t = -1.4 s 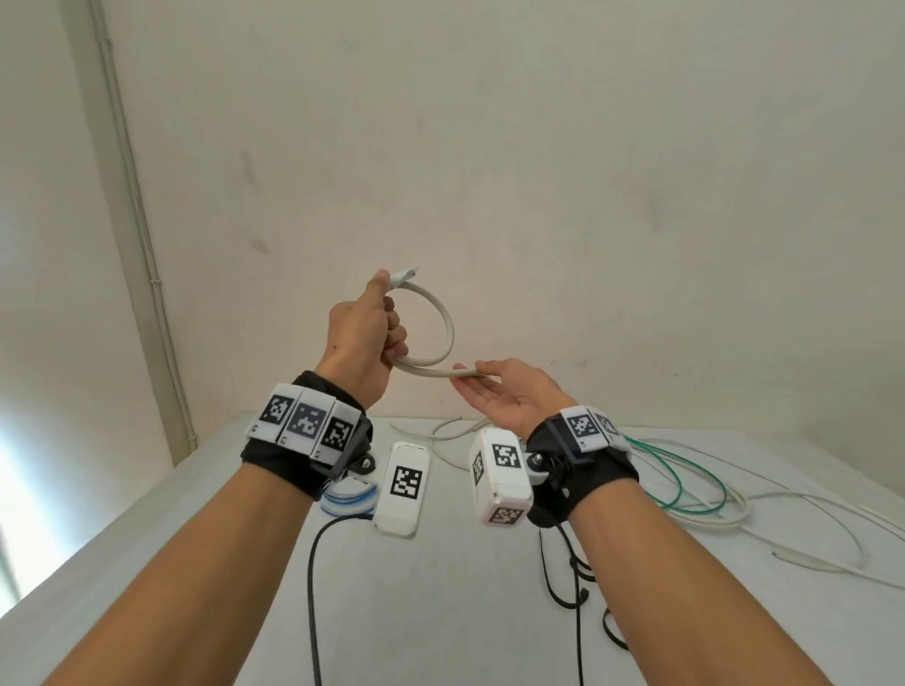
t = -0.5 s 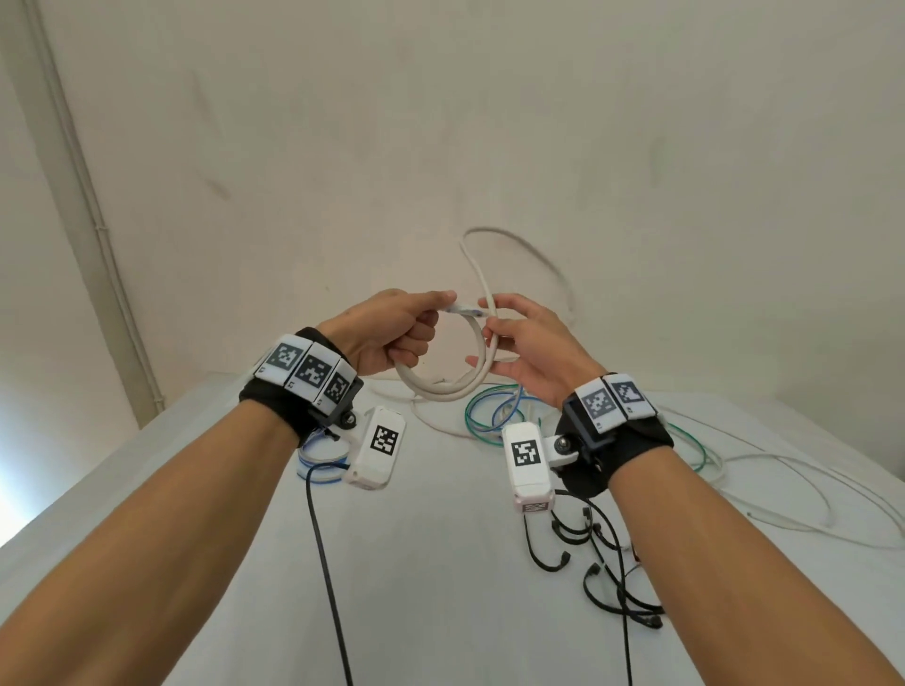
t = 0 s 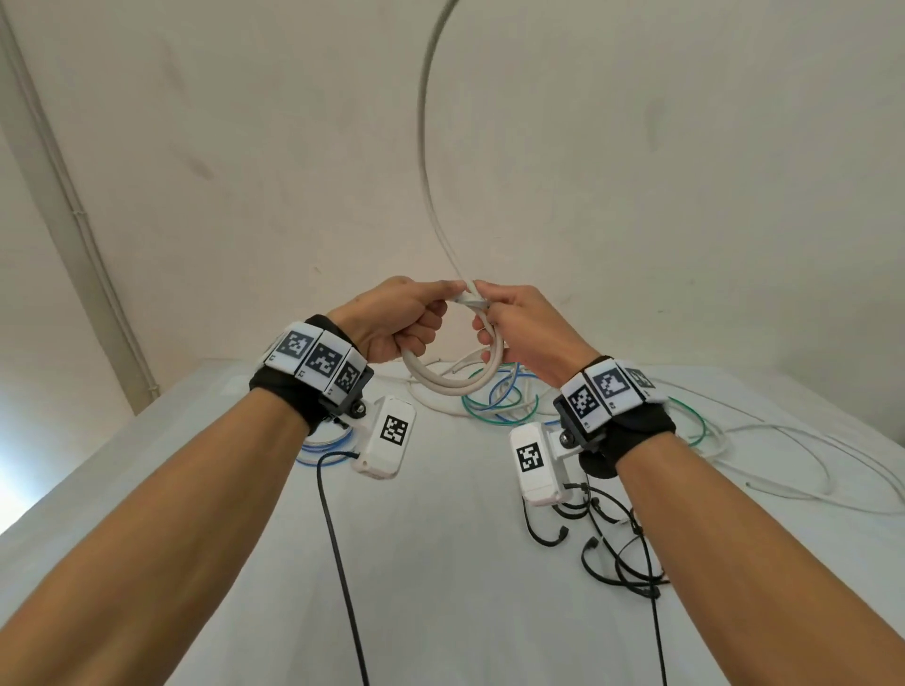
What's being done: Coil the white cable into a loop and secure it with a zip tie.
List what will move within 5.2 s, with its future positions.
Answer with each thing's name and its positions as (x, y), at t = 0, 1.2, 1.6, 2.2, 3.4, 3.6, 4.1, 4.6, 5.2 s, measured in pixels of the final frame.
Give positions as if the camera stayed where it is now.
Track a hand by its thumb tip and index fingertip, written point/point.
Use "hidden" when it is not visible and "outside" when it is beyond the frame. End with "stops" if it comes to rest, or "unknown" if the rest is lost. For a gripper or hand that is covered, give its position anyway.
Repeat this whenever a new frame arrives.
white cable: (452, 347) (454, 340) (446, 317) (452, 313) (447, 302) (447, 303) (451, 317) (460, 341) (468, 363)
left hand: (464, 286)/(427, 299) (473, 273)/(460, 260) (442, 279)/(431, 288) (447, 244)/(437, 284) (432, 230)/(410, 286) (430, 233)/(410, 286) (434, 248)/(418, 298) (463, 273)/(432, 314) (501, 296)/(461, 329)
right hand: (485, 311)/(460, 287) (481, 274)/(474, 304) (484, 255)/(478, 289) (504, 256)/(484, 282) (445, 371)/(429, 368) (467, 358)/(455, 352) (511, 298)/(510, 308) (513, 286)/(495, 304) (493, 308)/(474, 347)

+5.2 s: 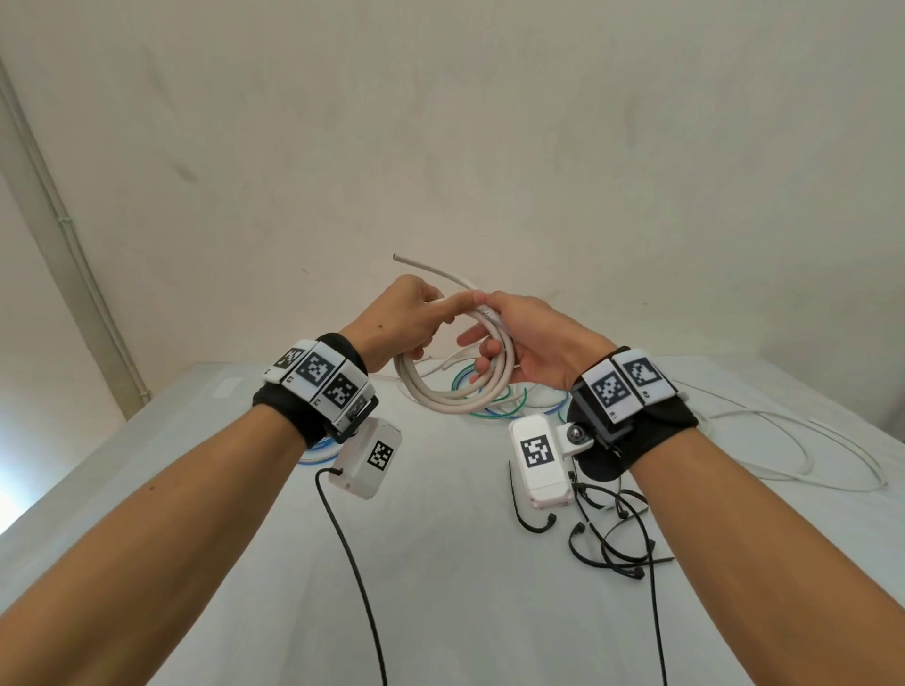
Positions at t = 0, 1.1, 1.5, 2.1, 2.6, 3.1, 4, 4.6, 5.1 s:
white cable: (454, 356) (469, 345) (480, 345) (477, 354) (480, 351) (506, 386) (565, 390) (538, 396) (518, 394)
black zip tie: (520, 519) (520, 519) (520, 519) (520, 519) (520, 519) (520, 519) (536, 518) (536, 390) (508, 348)
left hand: (484, 290)/(447, 323) (446, 283)/(467, 307) (491, 269)/(479, 303) (465, 275)/(466, 309) (458, 275)/(473, 311) (487, 305)/(488, 347) (511, 508)/(517, 503) (505, 394)/(511, 395) (493, 346)/(499, 350)
right hand: (477, 303)/(460, 341) (459, 271)/(496, 314) (491, 259)/(483, 313) (480, 269)/(504, 317) (479, 271)/(503, 318) (500, 308)/(522, 347) (564, 323)/(588, 358) (526, 337)/(548, 376) (526, 321)/(534, 361)

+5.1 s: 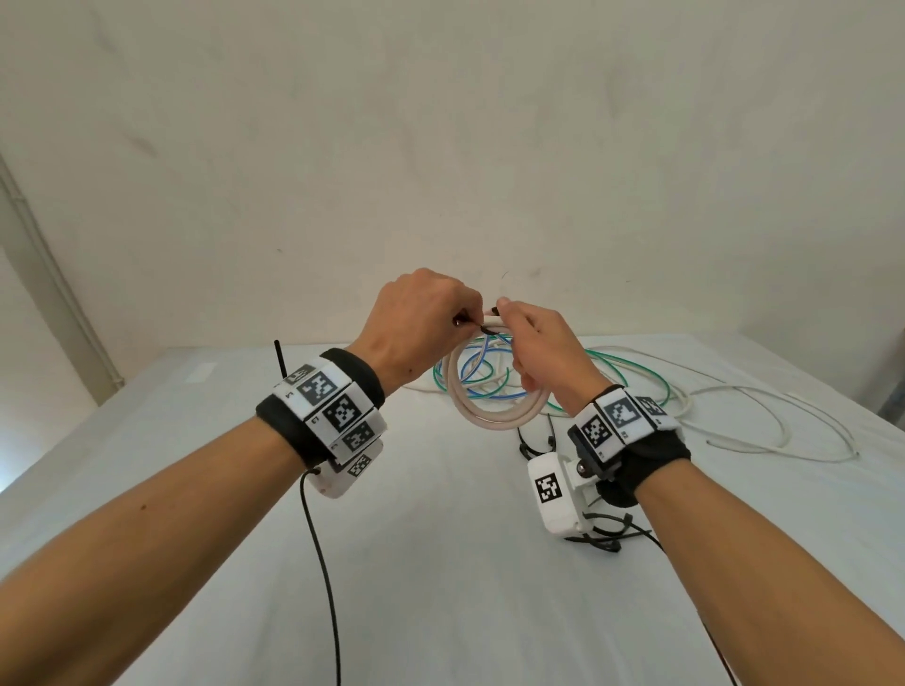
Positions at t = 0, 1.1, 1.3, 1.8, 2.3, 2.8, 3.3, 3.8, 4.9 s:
white cable: (495, 372) (470, 372) (468, 373) (466, 373) (467, 374) (472, 373) (474, 379) (472, 374) (465, 392)
black zip tie: (478, 322) (446, 326) (444, 326) (440, 324) (441, 330) (449, 331) (456, 324) (446, 320) (428, 311)
left hand: (469, 323)/(475, 327) (462, 316)/(458, 322) (461, 315)/(459, 322) (461, 304)/(454, 319) (461, 316)/(457, 326) (464, 314)/(468, 323) (463, 306)/(470, 312) (456, 288)/(467, 289) (452, 301)/(457, 303)
right hand: (503, 297)/(511, 338) (482, 296)/(461, 311) (477, 295)/(456, 310) (476, 293)/(455, 308) (480, 296)/(457, 311) (484, 296)/(461, 308) (480, 295)/(460, 317) (471, 290)/(459, 318) (459, 303)/(453, 353)

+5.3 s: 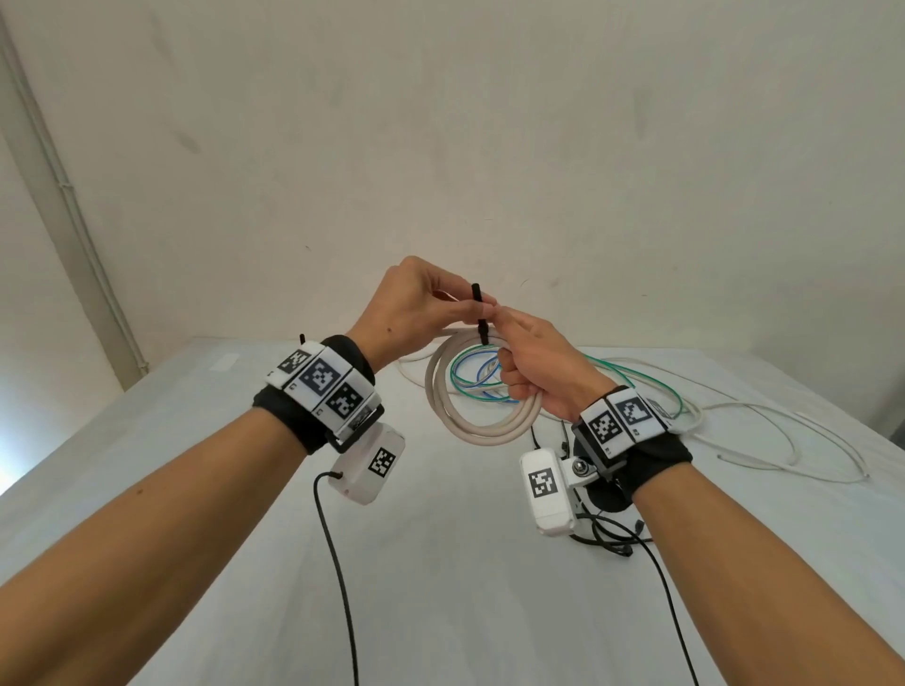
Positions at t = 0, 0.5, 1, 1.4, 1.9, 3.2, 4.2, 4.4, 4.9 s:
white cable: (482, 388) (472, 389) (464, 394) (458, 390) (449, 385) (423, 391) (240, 472) (224, 463) (226, 435)
black zip tie: (481, 314) (459, 304) (461, 310) (455, 303) (444, 302) (424, 306) (253, 408) (233, 411) (238, 407)
left hand: (491, 307)/(491, 303) (464, 276)/(463, 280) (472, 332)/(471, 324) (473, 334)/(475, 332) (467, 330)/(461, 328) (429, 305)/(430, 323) (250, 437)/(249, 445) (233, 437)/(235, 429) (288, 393)/(279, 398)
right hand: (492, 305)/(464, 313) (459, 325)/(441, 334) (463, 320)/(463, 337) (476, 307)/(460, 329) (477, 305)/(481, 328) (458, 320)/(467, 342) (350, 421)/(361, 435) (360, 415)/(369, 429) (439, 382)/(455, 367)

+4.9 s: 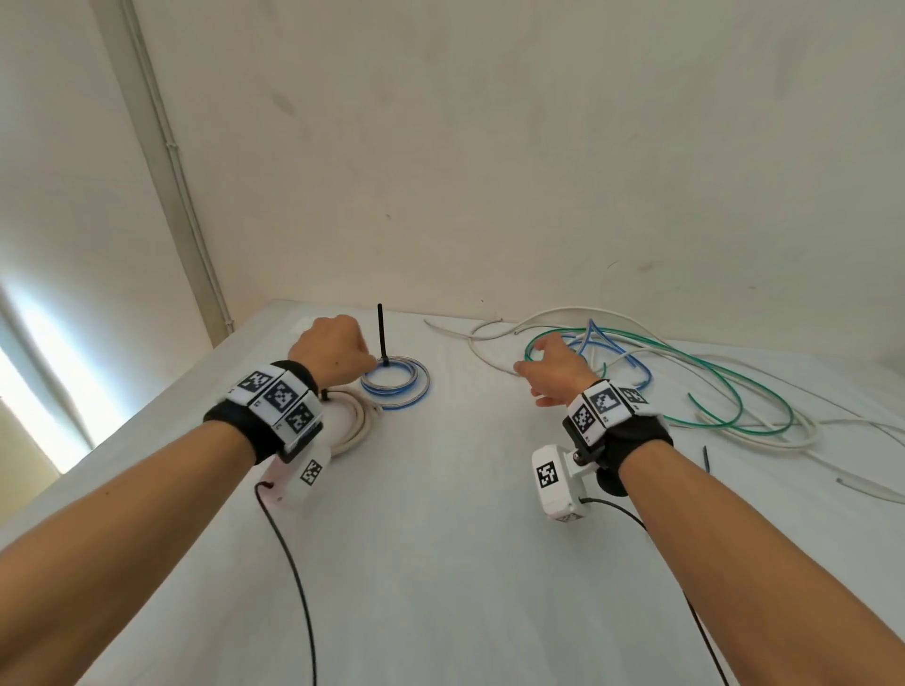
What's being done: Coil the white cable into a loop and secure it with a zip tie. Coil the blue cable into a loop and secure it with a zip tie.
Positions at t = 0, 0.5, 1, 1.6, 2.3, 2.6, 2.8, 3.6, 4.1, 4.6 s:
blue cable: (605, 355) (588, 339) (573, 328) (598, 312) (632, 271) (634, 264) (599, 312) (538, 333) (537, 341) (527, 366)
left hand: (368, 362)/(359, 367) (488, 334)/(491, 346) (554, 301)/(559, 307) (535, 347)/(544, 355) (509, 367)/(518, 378) (517, 384)/(531, 385) (520, 323)/(522, 333) (493, 272)/(493, 284) (496, 289)/(510, 300) (511, 273)/(520, 311)
right hand: (518, 365)/(535, 350) (545, 339)/(547, 325) (559, 328)/(545, 339) (647, 233)/(636, 238) (704, 184)/(681, 182) (686, 198)/(668, 188) (647, 235)/(629, 234) (585, 307)/(569, 317) (575, 293)/(552, 309) (543, 304)/(536, 324)

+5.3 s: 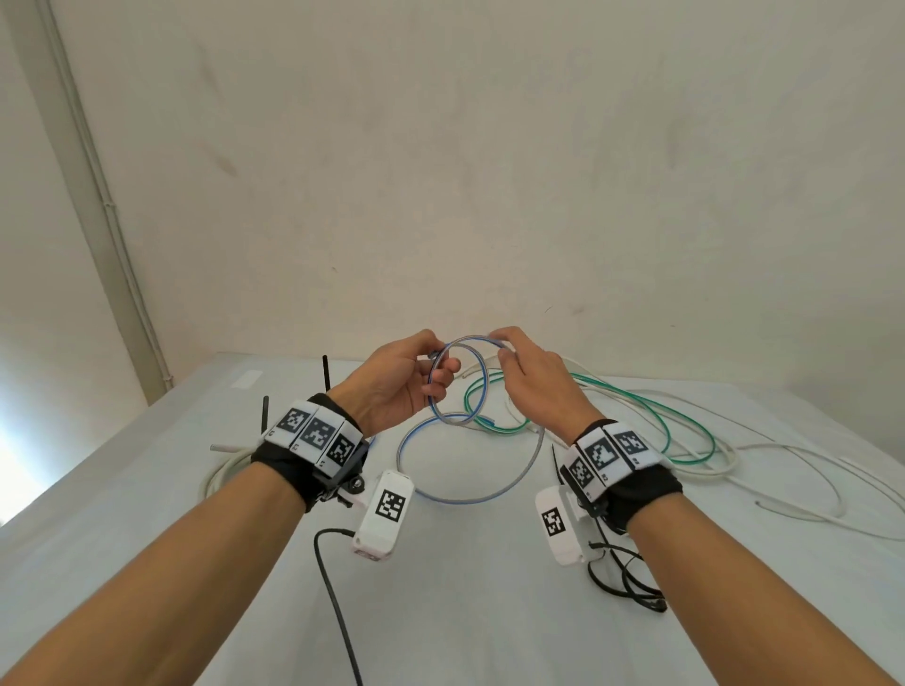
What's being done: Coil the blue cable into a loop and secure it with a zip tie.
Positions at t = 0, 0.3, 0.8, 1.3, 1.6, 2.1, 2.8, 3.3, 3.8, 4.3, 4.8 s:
blue cable: (467, 414) (468, 423) (483, 418) (484, 418) (484, 417) (493, 412) (483, 397) (478, 389) (480, 393) (478, 397) (474, 350)
left hand: (443, 349)/(444, 354) (451, 350)/(458, 352) (442, 351)/(448, 354) (474, 371)/(472, 356) (459, 361)/(477, 365) (444, 358)/(494, 344) (450, 331)/(464, 318) (439, 331)/(450, 321) (472, 312)/(470, 329) (466, 325)/(479, 332) (440, 292)/(439, 295)
right hand: (505, 348)/(489, 342) (475, 338)/(459, 345) (485, 333)/(481, 347) (492, 331)/(490, 337) (497, 328)/(495, 337) (500, 321)/(503, 331) (492, 305)/(481, 317) (495, 302)/(491, 313) (483, 307)/(474, 323) (495, 317)/(480, 323) (506, 322)/(519, 295)

